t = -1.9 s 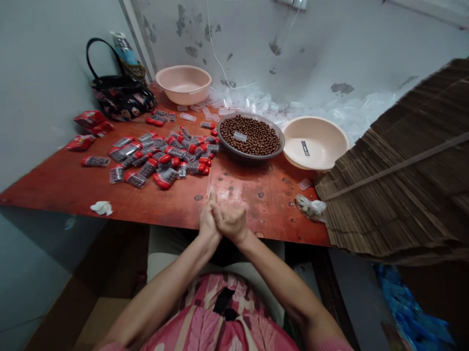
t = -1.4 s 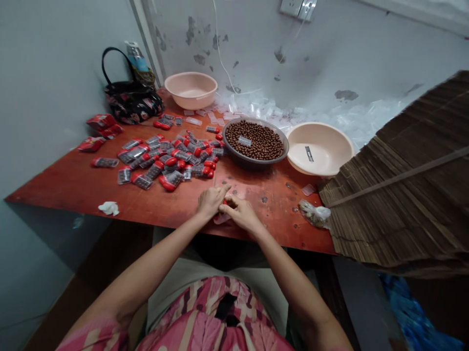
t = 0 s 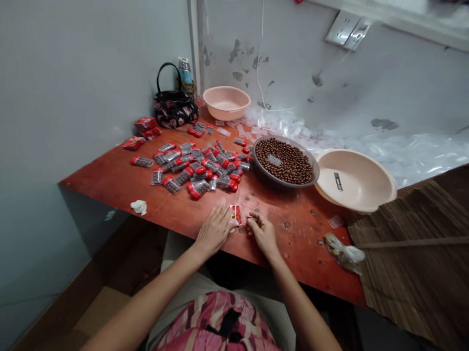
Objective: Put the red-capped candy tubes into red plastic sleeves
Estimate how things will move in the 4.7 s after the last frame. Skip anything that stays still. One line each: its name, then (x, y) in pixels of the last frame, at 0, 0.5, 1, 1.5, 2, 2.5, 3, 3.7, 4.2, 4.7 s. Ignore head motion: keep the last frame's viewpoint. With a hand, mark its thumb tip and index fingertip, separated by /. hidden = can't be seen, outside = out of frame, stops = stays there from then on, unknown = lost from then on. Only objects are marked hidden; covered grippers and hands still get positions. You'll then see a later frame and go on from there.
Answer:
red plastic sleeve: hidden (234, 210) (230, 215) (217, 220) (204, 221) (215, 215) (222, 221) (218, 216) (226, 216) (229, 213)
red-capped candy tube: hidden hidden hidden (224, 184) (222, 186) (248, 198) (251, 199) (237, 238) (237, 236) (240, 230)
left hand: (232, 225)/(233, 210) (233, 223)/(238, 216) (229, 219)/(232, 215) (218, 221)/(219, 229) (208, 220)/(209, 224) (218, 219)/(221, 221) (222, 219)/(222, 226) (220, 215)/(220, 218) (229, 217)/(230, 221) (232, 218)/(234, 219)
right hand: (249, 219)/(249, 214) (240, 216)/(241, 210) (237, 213)/(236, 206) (229, 206)/(224, 203) (228, 188)/(221, 185) (227, 214)/(225, 206) (252, 194)/(258, 196) (237, 244)/(234, 240) (237, 242)/(235, 237) (240, 236)/(237, 233)

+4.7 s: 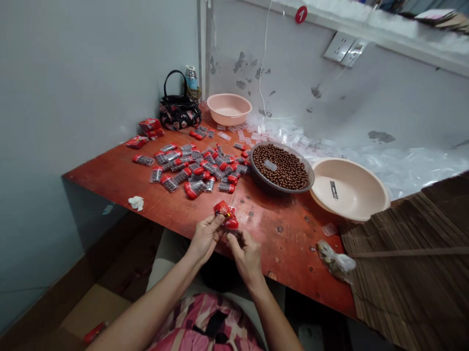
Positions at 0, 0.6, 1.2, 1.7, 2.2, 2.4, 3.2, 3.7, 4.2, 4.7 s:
red plastic sleeve: (222, 213) (229, 212) (226, 210) (223, 211) (221, 214) (224, 214) (230, 225) (223, 217) (229, 217) (236, 229)
red-capped candy tube: (232, 229) (234, 233) (235, 227) (232, 232) (230, 230) (231, 230) (226, 245) (223, 237) (229, 237) (236, 232)
left hand: (224, 217)/(227, 219) (233, 225)/(235, 223) (232, 222)/(234, 225) (226, 218)/(232, 220) (228, 222)/(230, 226) (229, 222)/(231, 225) (230, 238)/(233, 237) (227, 230)/(229, 228) (228, 226)/(231, 232) (233, 240)/(235, 237)
right hand: (231, 236)/(229, 233) (232, 235)/(229, 237) (234, 234)/(235, 229) (235, 235)/(236, 233) (235, 240)/(235, 235) (235, 242)/(235, 237) (241, 226)/(234, 229) (239, 229)/(236, 223) (234, 237)/(236, 234) (241, 221)/(239, 214)

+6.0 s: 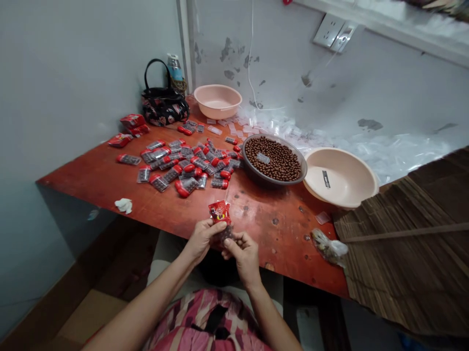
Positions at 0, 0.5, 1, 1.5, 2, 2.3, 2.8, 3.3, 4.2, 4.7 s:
red plastic sleeve: (219, 214) (220, 218) (218, 218) (163, 230) hidden hidden hidden hidden hidden hidden
red-capped candy tube: (224, 233) (227, 231) (223, 233) (169, 238) hidden hidden hidden hidden hidden hidden
red plastic sleeve: hidden hidden hidden (218, 210) (221, 210) (222, 210) (211, 217) (189, 215) (201, 208) (208, 207)
red-capped candy tube: (219, 183) (219, 183) (219, 183) (219, 183) (219, 183) (219, 183) (219, 183) (226, 184) (215, 223) (219, 224)
left hand: (227, 224)/(230, 226) (229, 230)/(233, 232) (219, 227)/(223, 233) (159, 241)/(171, 238) (220, 216)/(224, 205) (219, 218)/(224, 211) (212, 219)/(214, 222) (190, 214)/(192, 214) (204, 208)/(204, 210) (215, 214)/(216, 214)
right hand: (228, 240)/(229, 240) (227, 241)/(228, 241) (227, 239)/(228, 233) (214, 237)/(219, 234) (232, 228)/(229, 231) (229, 217)/(231, 212) (217, 206)/(217, 205) (224, 184)/(225, 181) (216, 231)/(216, 222) (217, 230)/(221, 219)

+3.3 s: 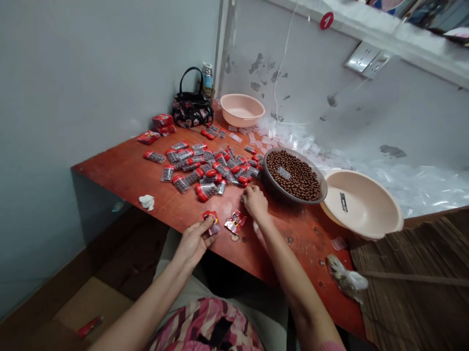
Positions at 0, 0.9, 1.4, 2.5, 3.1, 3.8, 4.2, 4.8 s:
red plastic sleeve: (211, 221) (225, 216) (232, 217) (212, 230) hidden hidden hidden hidden
red-capped candy tube: (246, 194) (236, 234) (239, 236) (219, 237) hidden hidden hidden hidden
red plastic sleeve: hidden hidden hidden (240, 221) (240, 220) (229, 225) (196, 229) (210, 217)
red-capped candy tube: (207, 191) (207, 191) (207, 191) (207, 191) (207, 191) (207, 191) (206, 195) (226, 232)
left hand: (212, 220)/(213, 221) (227, 217)/(226, 218) (239, 225)/(238, 225) (216, 240)/(219, 240) (238, 227)/(241, 217) (229, 230)/(231, 232) (197, 226)/(197, 230) (210, 217)/(210, 217)
right hand: (243, 194)/(244, 190) (237, 243)/(237, 233) (238, 242)/(241, 231) (229, 243)/(234, 238) (250, 237)/(248, 239) (232, 224)/(233, 216) (211, 191)/(204, 187) (222, 243)/(226, 239)

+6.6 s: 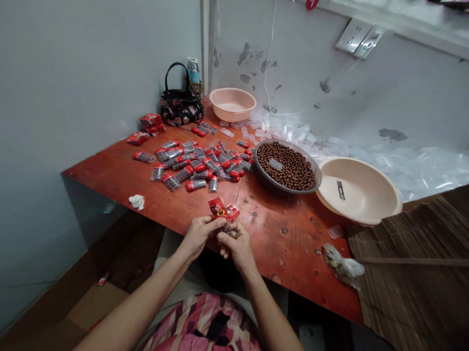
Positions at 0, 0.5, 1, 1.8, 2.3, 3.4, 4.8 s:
red plastic sleeve: (218, 210) (215, 212) (193, 230) hidden hidden hidden hidden
red-capped candy tube: (228, 228) (223, 227) (203, 237) hidden hidden hidden hidden
red plastic sleeve: hidden hidden (227, 216) (231, 215) (213, 221) (197, 210) (215, 209)
red-capped candy tube: (196, 184) (196, 184) (196, 184) (196, 184) (196, 184) (211, 228) (223, 233)
left hand: (224, 220)/(227, 226) (220, 223)/(222, 232) (200, 242)/(204, 242) (225, 219)/(230, 215) (213, 222)/(217, 221) (197, 207)/(197, 207) (222, 219)/(224, 227)
right hand: (220, 234)/(227, 232) (222, 234)/(224, 232) (211, 242)/(219, 235) (239, 226)/(238, 229) (220, 218)/(221, 210) (213, 237)/(209, 231) (226, 234)/(221, 240)

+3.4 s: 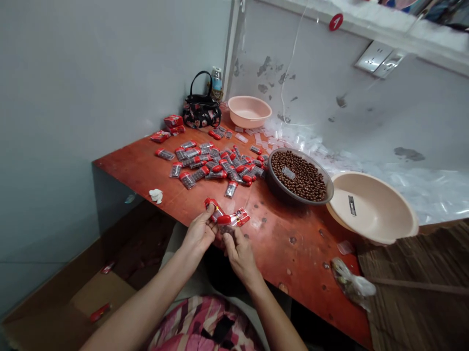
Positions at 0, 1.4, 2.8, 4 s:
red plastic sleeve: (214, 209) (232, 209) (236, 210) (236, 217)
red-capped candy tube: (226, 227) (239, 233) (243, 232) (243, 235)
left hand: (213, 206)/(213, 206) (239, 220)/(239, 228) (240, 226)/(243, 235) (239, 227)/(239, 232)
right hand: (227, 236)/(223, 231) (239, 234)/(234, 240) (244, 231)/(239, 241) (240, 243)/(236, 242)

